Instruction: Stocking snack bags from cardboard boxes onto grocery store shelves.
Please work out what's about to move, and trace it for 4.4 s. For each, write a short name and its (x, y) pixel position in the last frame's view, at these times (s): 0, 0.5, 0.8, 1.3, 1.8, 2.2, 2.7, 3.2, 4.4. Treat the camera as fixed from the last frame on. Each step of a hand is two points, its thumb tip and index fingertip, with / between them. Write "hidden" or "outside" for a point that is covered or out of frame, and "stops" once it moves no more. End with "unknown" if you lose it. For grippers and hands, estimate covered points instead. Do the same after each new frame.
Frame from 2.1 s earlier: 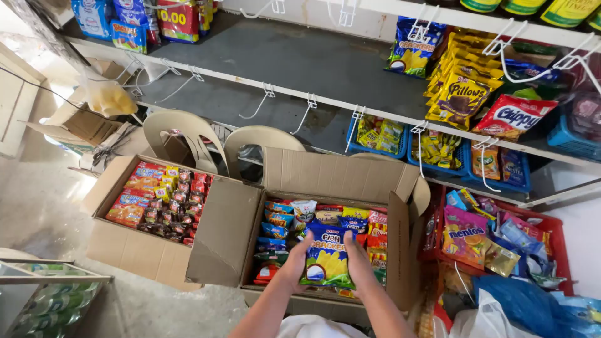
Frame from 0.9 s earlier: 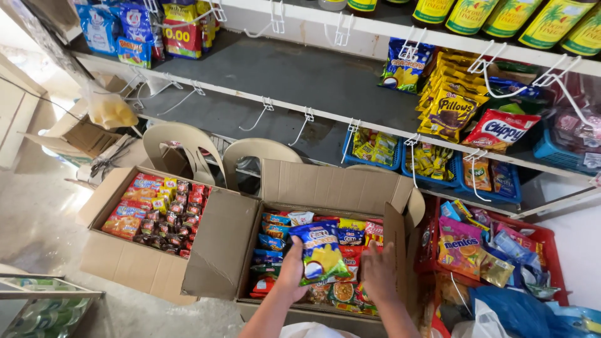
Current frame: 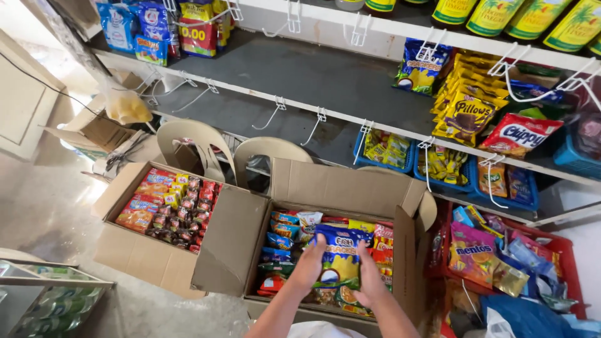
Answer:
blue Fish Crackers bag: (340, 257) (339, 247) (341, 253) (326, 234) (330, 244) (322, 245) (323, 254) (328, 242) (346, 253)
left hand: (317, 236)/(335, 241) (349, 262)/(348, 235) (310, 248)/(307, 231) (323, 231)/(329, 226) (326, 239)/(340, 238) (303, 227)/(324, 232) (313, 242)/(332, 243) (323, 241)/(324, 229) (335, 256)/(336, 248)
right hand: (361, 242)/(337, 244) (353, 243)/(344, 245) (362, 244)/(348, 245) (336, 256)/(336, 234) (328, 261)/(329, 232) (381, 244)/(389, 229) (330, 264)/(326, 239) (332, 246)/(331, 233) (368, 243)/(345, 245)

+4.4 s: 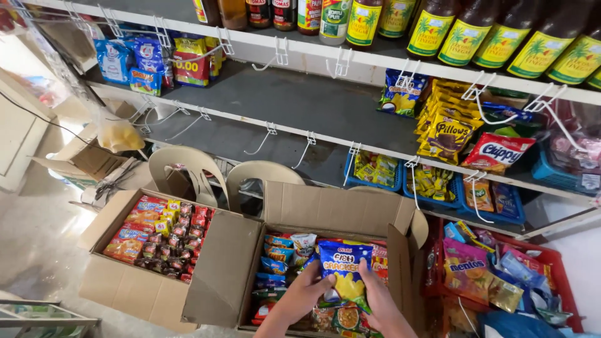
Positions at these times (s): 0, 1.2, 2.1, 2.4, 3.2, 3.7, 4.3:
blue Fish Crackers bag: (344, 273) (399, 108) (400, 99) (396, 101) (403, 89) (392, 99) (392, 99)
left hand: (333, 277)/(334, 268) (382, 117)/(380, 106) (386, 109)/(383, 96) (381, 114)/(379, 98) (380, 89)/(376, 80) (332, 187)/(329, 185) (307, 302)/(302, 294)
right hand: (365, 263)/(343, 265) (397, 114)/(415, 110) (389, 113)/(399, 105) (389, 115)/(389, 103) (391, 106)/(399, 96) (399, 176)/(395, 173) (328, 298)/(326, 296)

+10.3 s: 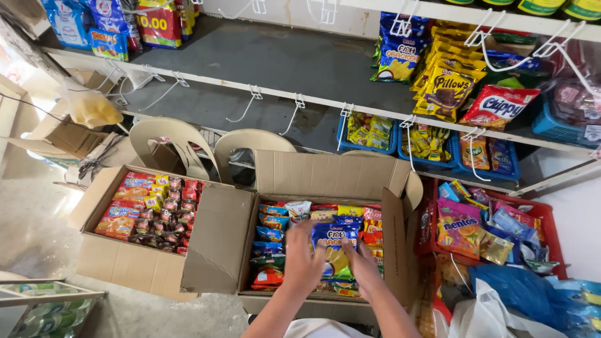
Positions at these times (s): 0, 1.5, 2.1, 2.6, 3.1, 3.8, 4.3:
blue Fish Crackers bag: (336, 249) (334, 247) (327, 245) (320, 240) (337, 242) (331, 247) (333, 244)
left hand: (321, 244)/(315, 223) (317, 237)/(324, 235) (318, 233)/(328, 231) (304, 228)/(315, 225) (324, 236)/(330, 228) (310, 233)/(322, 230) (298, 229)/(313, 234)
right hand: (345, 239)/(343, 235) (347, 239)/(343, 234) (342, 240)/(356, 219) (369, 241)/(377, 223) (338, 251)/(337, 226) (333, 247)/(346, 224) (337, 244)/(353, 222)

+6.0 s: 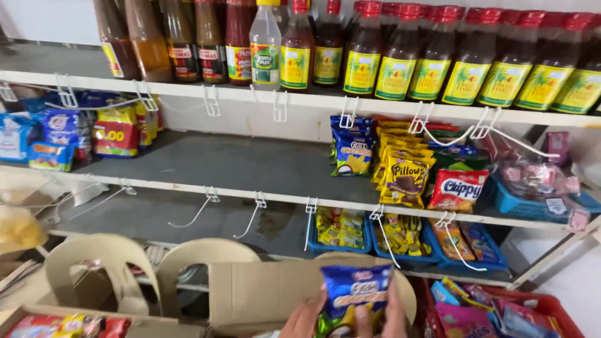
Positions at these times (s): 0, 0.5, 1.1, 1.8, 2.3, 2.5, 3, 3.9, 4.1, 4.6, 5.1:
blue Fish Crackers bag: (356, 300) (350, 181) (354, 172) (356, 167) (341, 201) stops
right hand: (362, 307)/(389, 278) (350, 186)/(368, 167) (346, 183)/(365, 161) (343, 182)/(359, 153) (341, 252)/(345, 233) outside/(342, 316) outside outside outside outside outside

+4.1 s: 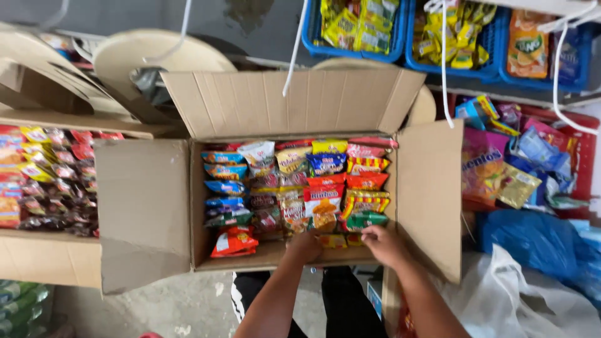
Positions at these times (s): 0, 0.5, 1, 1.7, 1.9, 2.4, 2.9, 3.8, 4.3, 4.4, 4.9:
blue Fish Crackers bag: (327, 164) (327, 164) (300, 179) outside outside outside outside outside outside outside outside
left hand: (319, 242)/(318, 235) (311, 177)/(300, 169) (301, 184)/(301, 183) (298, 242)/(289, 213) (307, 255)/(302, 216) (243, 217)/(264, 208) (281, 237)/(301, 224) (245, 244)/(267, 233) (231, 239)/(236, 235) (244, 254)/(241, 240) (228, 223)/(226, 216)
right hand: (362, 236)/(361, 233) (336, 191)/(339, 182) (339, 197)/(339, 193) (317, 218)/(310, 210) (316, 217)/(304, 204) (336, 232)/(314, 225) (300, 260)/(326, 221) (344, 223)/(331, 205) (304, 249)/(296, 229) (305, 246)/(300, 227) (319, 248)/(309, 229)

